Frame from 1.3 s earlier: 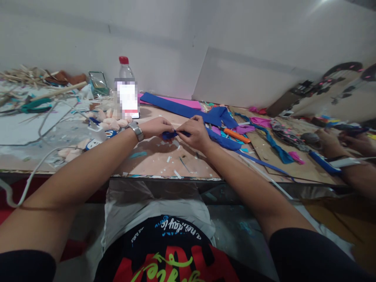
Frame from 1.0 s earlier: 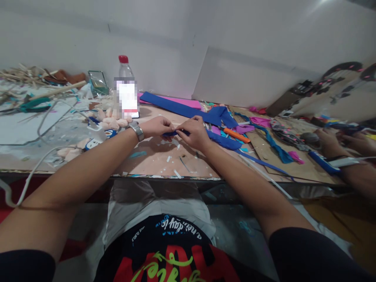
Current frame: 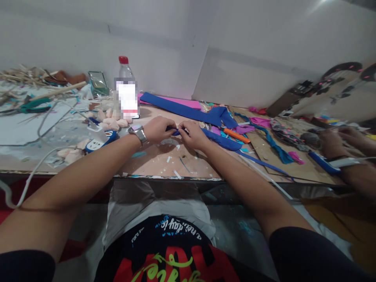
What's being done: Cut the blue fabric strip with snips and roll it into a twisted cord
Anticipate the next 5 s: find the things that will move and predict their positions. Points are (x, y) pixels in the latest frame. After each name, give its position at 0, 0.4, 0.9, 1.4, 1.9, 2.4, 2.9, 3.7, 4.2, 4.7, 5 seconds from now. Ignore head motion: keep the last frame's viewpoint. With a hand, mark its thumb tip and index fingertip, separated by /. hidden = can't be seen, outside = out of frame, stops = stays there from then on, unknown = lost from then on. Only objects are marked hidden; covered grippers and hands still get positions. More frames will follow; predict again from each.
left hand: (176, 131)/(176, 132) (176, 130)/(175, 132) (176, 133)/(174, 135) (179, 129)/(176, 133) (177, 129)/(175, 131) (175, 129)/(176, 130) (177, 132)/(173, 136) (180, 128)/(177, 132) (178, 128)/(176, 130) (181, 125)/(174, 134) (183, 127)/(176, 134)

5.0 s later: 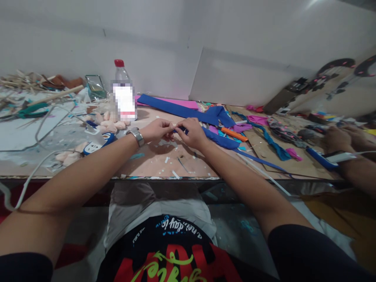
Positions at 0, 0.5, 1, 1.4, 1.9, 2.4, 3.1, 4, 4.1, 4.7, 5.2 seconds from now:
small blue fabric strip: (178, 129) (182, 128) (181, 132) (182, 133) (183, 132) (180, 131) (174, 119) (177, 122) stops
left hand: (180, 127)/(173, 134) (177, 127)/(174, 132) (180, 132)/(174, 135) (179, 134)/(174, 137) (172, 132)/(172, 134) (179, 128)/(175, 135) (170, 118)/(170, 125) (172, 121)/(168, 127) (171, 122)/(168, 127) (168, 119)/(168, 119) (171, 117)/(168, 118)
right hand: (175, 129)/(175, 130) (175, 128)/(175, 130) (172, 135)/(174, 132) (173, 134)/(174, 135) (174, 133)/(174, 134) (175, 131)/(174, 131) (172, 121)/(172, 125) (171, 124)/(170, 123) (172, 124)/(170, 126) (171, 119)/(171, 120) (171, 121)/(170, 120)

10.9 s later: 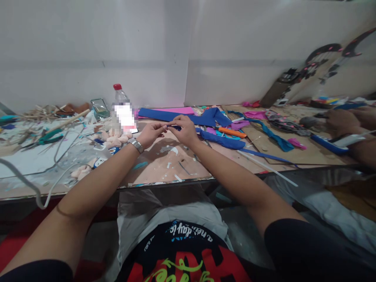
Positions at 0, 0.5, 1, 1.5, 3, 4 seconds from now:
small blue fabric strip: (176, 128) (174, 133) (173, 134) (171, 135) stops

